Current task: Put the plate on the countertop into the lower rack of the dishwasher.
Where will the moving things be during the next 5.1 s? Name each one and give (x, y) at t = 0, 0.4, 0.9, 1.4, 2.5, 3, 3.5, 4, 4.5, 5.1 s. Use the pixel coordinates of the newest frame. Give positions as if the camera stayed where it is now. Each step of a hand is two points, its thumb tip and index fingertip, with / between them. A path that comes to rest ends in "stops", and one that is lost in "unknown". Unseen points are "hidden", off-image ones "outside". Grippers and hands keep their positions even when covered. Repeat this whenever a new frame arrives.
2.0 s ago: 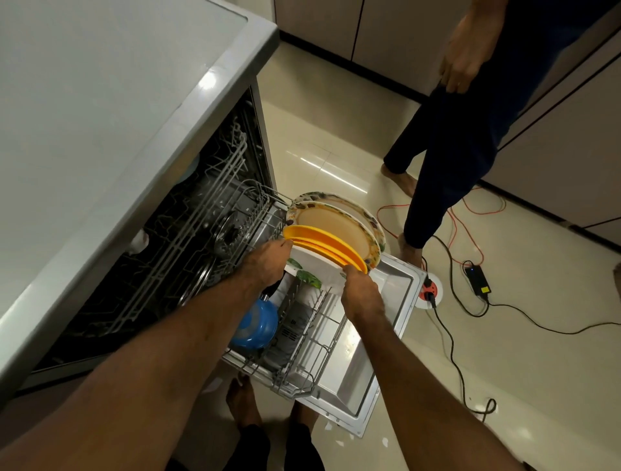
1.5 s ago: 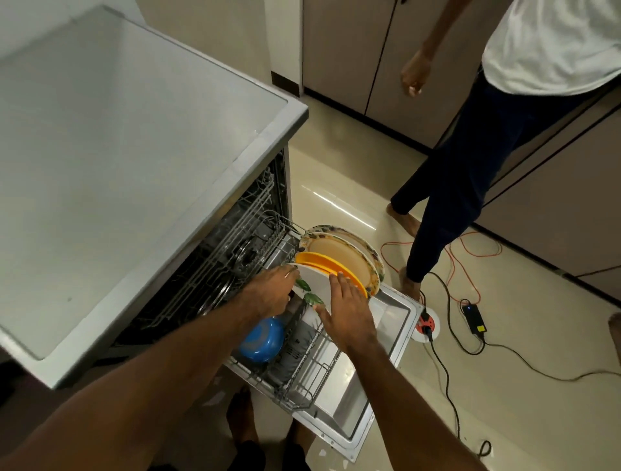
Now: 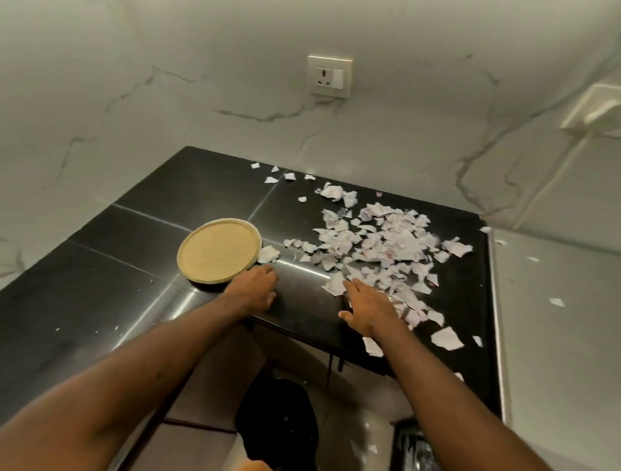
tan speckled plate: (219, 251) (215, 246) (229, 235) (379, 253) outside outside outside outside outside outside
left hand: (272, 292)/(273, 274) (228, 283)/(231, 267) (246, 256)/(251, 243) (379, 312)/(385, 295) outside outside outside outside outside outside
right hand: (338, 313)/(344, 276) (325, 317)/(328, 274) (324, 315)/(330, 272) (421, 257)/(416, 257) outside outside outside outside outside outside

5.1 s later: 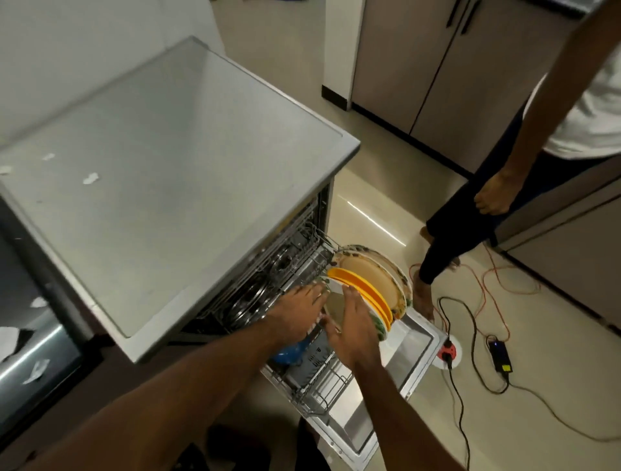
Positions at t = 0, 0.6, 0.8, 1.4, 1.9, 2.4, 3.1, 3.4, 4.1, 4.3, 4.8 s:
cream plate: outside outside outside outside outside outside outside (124, 277) (328, 303) (338, 309) (344, 315)
left hand: (306, 320)/(326, 285) (195, 301)/(196, 250) (95, 325)/(78, 271) outside outside outside outside outside (292, 300)/(300, 283) (310, 298)/(324, 284) (323, 297)/(332, 294)
right hand: (323, 314)/(347, 284) (175, 299)/(191, 236) (63, 328)/(68, 258) outside outside outside outside (141, 256)/(136, 256) (359, 318)/(356, 301) (364, 323)/(359, 311) (365, 329)/(364, 326)

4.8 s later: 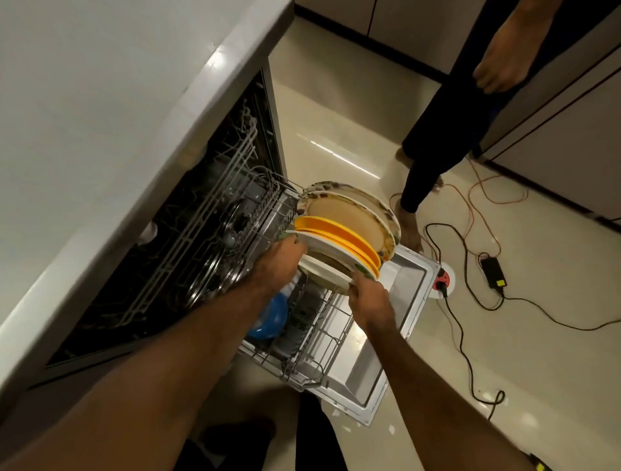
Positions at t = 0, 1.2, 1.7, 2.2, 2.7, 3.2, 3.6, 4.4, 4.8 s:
left hand: (291, 258)/(302, 252) (293, 277)/(301, 261) (302, 289)/(307, 260) (270, 306)/(267, 213) outside outside outside unknown
right hand: (351, 287)/(348, 284) (357, 283)/(356, 280) (323, 293)/(336, 261) (193, 347)/(221, 222) outside unknown

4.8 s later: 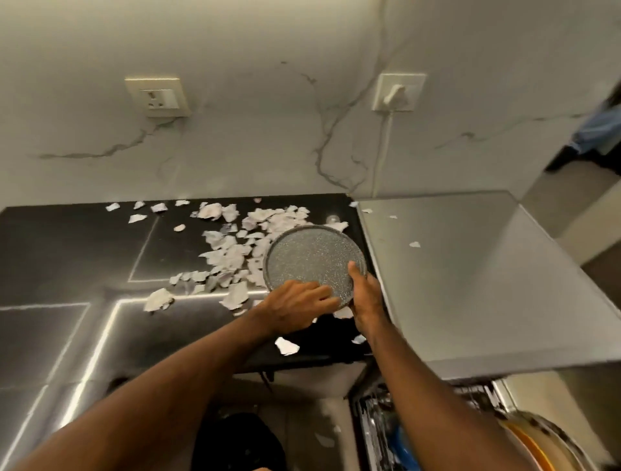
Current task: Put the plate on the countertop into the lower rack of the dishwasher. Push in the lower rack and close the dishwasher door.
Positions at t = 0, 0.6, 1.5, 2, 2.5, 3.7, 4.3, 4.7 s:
gray speckled plate: (313, 266) (523, 369) outside outside outside outside stops
left hand: (323, 308)/(330, 302) (492, 328)/(490, 310) (534, 445)/(534, 448) (497, 458)/(497, 455) (486, 457)/(492, 460) outside/(500, 453) outside outside
right hand: (349, 261)/(342, 266) (573, 397)/(547, 388) outside outside outside outside outside outside

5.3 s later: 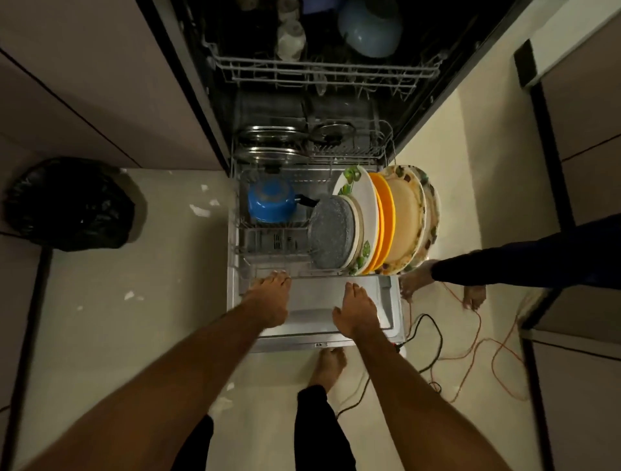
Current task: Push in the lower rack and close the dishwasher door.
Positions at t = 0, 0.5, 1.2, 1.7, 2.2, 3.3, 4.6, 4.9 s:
lower wire dishwasher rack: (310, 206) (317, 204) (312, 179) (303, 135) (301, 118) (309, 126) stops
silver dishwasher door: (312, 291) (312, 291) (312, 291) (312, 291) (312, 291) (316, 250) (326, 256) (350, 228)
left hand: (285, 307)/(287, 272) (298, 318)/(287, 276) (302, 285)/(285, 243) (300, 226)/(285, 183) (295, 187)/(286, 146) (301, 357)/(307, 313) (297, 346)/(318, 287) (294, 303)/(341, 219)
right hand: (336, 307)/(352, 282) (354, 306)/(360, 272) (355, 272)/(357, 238) (348, 219)/(353, 181) (345, 183)/(348, 142) (317, 352)/(317, 312) (343, 346)/(330, 301) (360, 303)/(350, 261)

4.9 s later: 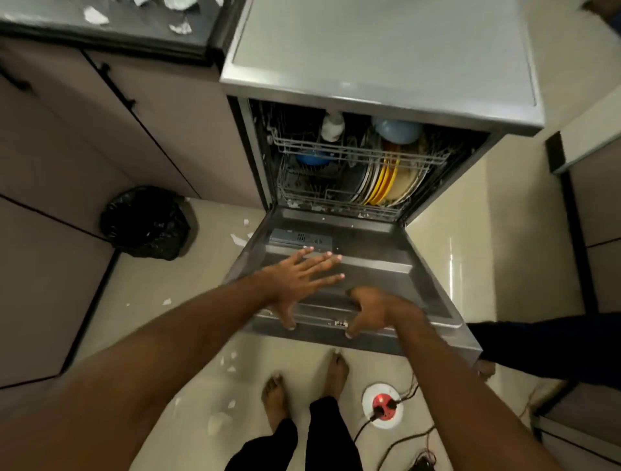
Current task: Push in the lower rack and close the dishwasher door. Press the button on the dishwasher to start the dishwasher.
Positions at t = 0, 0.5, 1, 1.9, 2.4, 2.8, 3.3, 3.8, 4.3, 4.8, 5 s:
silver dishwasher door: (344, 277) (360, 227) (357, 169) (361, 154) (362, 145) (364, 131) (364, 131) hidden hidden hidden hidden
left hand: (294, 327)/(340, 268) (312, 213)/(347, 132) (327, 125)/(341, 73) (342, 84)/(348, 82) (343, 89)/(347, 88) (357, 83)/(343, 65) outside outside outside outside outside
right hand: (346, 338)/(346, 304) (354, 234)/(371, 177) (370, 142)/(408, 91) (378, 127)/(404, 99) (379, 126)/(402, 100) (382, 68)/(408, 82) outside outside outside outside outside

